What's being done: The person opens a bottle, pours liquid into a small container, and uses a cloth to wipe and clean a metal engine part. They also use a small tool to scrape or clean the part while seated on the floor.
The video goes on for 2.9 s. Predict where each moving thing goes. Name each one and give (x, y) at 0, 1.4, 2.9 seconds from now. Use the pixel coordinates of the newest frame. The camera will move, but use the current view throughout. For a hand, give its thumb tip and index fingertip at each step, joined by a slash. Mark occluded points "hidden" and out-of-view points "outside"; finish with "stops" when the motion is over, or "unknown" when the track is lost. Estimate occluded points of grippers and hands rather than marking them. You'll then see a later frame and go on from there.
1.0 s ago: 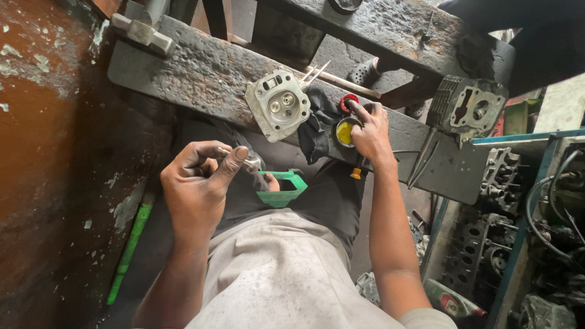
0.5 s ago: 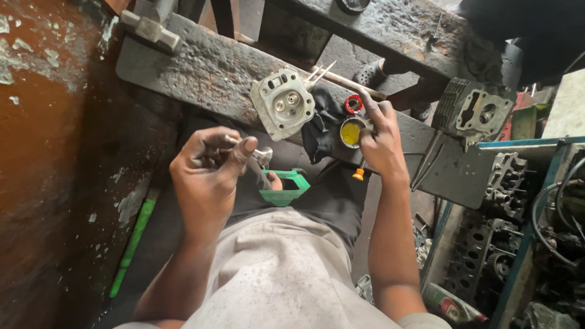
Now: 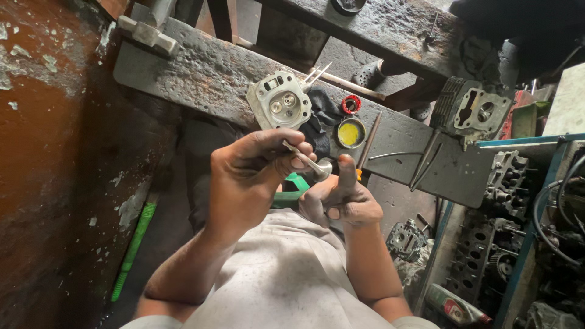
metal engine valve: (308, 161) (293, 160) (291, 172)
left hand: (298, 157)/(298, 137) (283, 156)/(286, 145) (282, 164)/(282, 157)
right hand: (336, 216)/(343, 154) (330, 209)/(313, 154) (301, 215)/(316, 164)

